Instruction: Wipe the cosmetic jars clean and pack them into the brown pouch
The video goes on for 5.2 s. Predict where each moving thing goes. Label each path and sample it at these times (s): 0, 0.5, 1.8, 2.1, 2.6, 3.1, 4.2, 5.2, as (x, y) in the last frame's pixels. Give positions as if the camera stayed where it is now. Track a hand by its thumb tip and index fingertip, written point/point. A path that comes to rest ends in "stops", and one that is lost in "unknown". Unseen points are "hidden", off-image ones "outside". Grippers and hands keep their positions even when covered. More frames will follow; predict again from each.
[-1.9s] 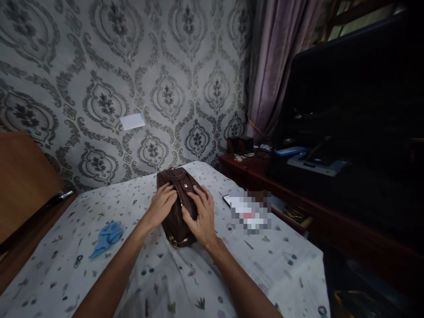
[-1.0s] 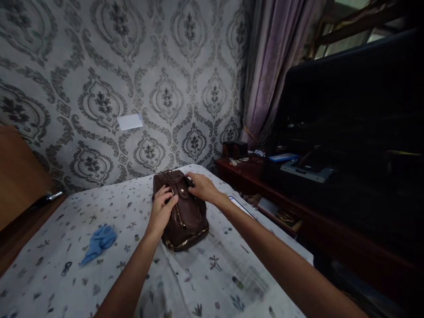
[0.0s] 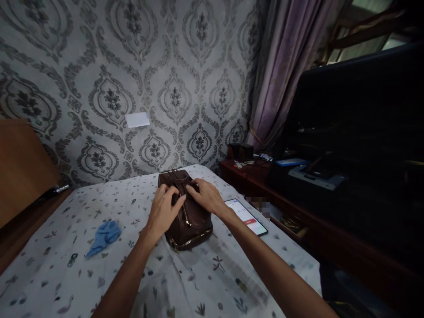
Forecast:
left hand: (182, 195)/(179, 196) (178, 196)/(179, 196) (169, 174)/(169, 182) (173, 176)/(174, 182) (186, 171)/(183, 170) (186, 169)/(182, 171) (179, 179)/(171, 180) (182, 182)/(184, 178)
right hand: (188, 186)/(190, 184) (186, 193)/(187, 183) (189, 210)/(184, 200) (190, 211)/(186, 197) (189, 210)/(193, 196) stops

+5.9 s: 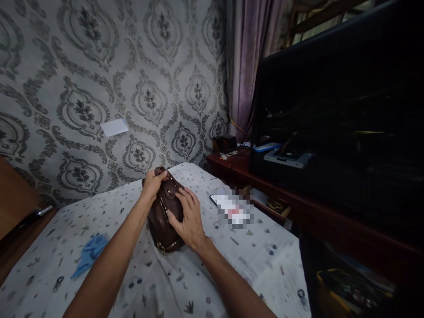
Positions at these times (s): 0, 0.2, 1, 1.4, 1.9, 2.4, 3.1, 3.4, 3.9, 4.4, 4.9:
left hand: (168, 170)/(166, 177) (169, 170)/(165, 177) (171, 175)/(167, 179) (158, 186)/(154, 188) (159, 184)/(154, 190) (159, 183)/(153, 190) (175, 178)/(170, 181) (175, 176)/(170, 180) (177, 178)/(172, 183) (178, 177)/(173, 181) (175, 178)/(173, 180)
right hand: (171, 211)/(173, 194) (171, 211)/(173, 195) (168, 213)/(173, 194) (169, 212)/(173, 195) (169, 212)/(172, 195) (168, 213)/(173, 194) (187, 199)/(185, 191) (177, 201)/(189, 188) (175, 201)/(187, 189) (172, 204)/(187, 185) (170, 208)/(181, 185)

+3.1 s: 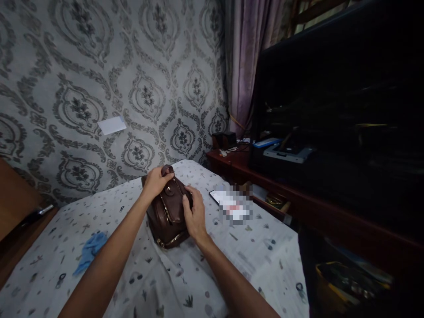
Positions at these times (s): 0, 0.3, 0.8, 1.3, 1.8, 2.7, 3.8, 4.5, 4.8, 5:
left hand: (173, 175)/(168, 178) (173, 174)/(168, 178) (175, 176)/(170, 181) (176, 174)/(171, 179) (172, 176)/(172, 177) (155, 189)/(152, 195) (155, 203)/(157, 193) (153, 193)/(153, 200) stops
right hand: (185, 197)/(183, 188) (176, 198)/(187, 185) (174, 198)/(185, 186) (171, 201)/(185, 182) (169, 205)/(179, 183) (168, 206)/(179, 184) (168, 207)/(177, 185) (180, 210)/(183, 198) (179, 212)/(182, 202) (180, 213)/(182, 201)

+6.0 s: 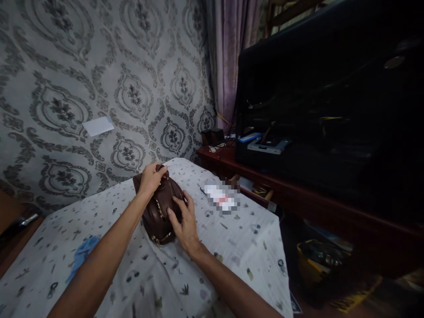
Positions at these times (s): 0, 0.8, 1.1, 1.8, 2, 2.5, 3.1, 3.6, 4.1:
left hand: (166, 167)/(164, 173) (165, 198)/(168, 185) (166, 199)/(168, 185) (166, 197)/(169, 186) (166, 197)/(168, 185) (164, 184)/(168, 181) (169, 176)/(166, 184) (150, 189)/(148, 191) (148, 188)/(145, 199)
right hand: (171, 210)/(172, 198) (183, 204)/(173, 194) (183, 199)/(173, 203) (181, 205)/(174, 194) (176, 214)/(181, 189) (172, 211)/(177, 193) (172, 212)/(171, 198) (165, 208)/(172, 197) (162, 207)/(172, 197)

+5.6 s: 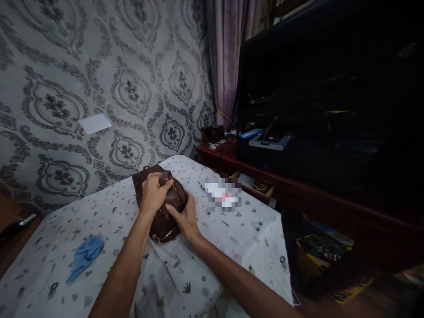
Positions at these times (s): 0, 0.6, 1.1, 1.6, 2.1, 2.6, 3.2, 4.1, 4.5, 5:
left hand: (170, 179)/(168, 182) (168, 183)/(168, 181) (149, 191)/(146, 202) (154, 197)/(147, 207) (156, 203)/(155, 202) (170, 193)/(171, 183) (169, 180)/(167, 183) (154, 197)/(151, 201) (151, 197)/(152, 206) (159, 210)/(160, 220)

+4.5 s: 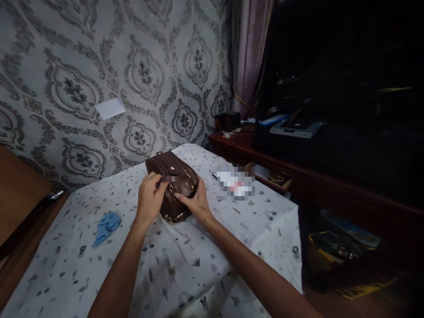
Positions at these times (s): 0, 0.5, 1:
left hand: (165, 180)/(166, 188) (173, 193)/(174, 202) (185, 176)/(186, 170)
right hand: (175, 194)/(194, 173) (176, 193)/(193, 173) (188, 186)/(192, 173)

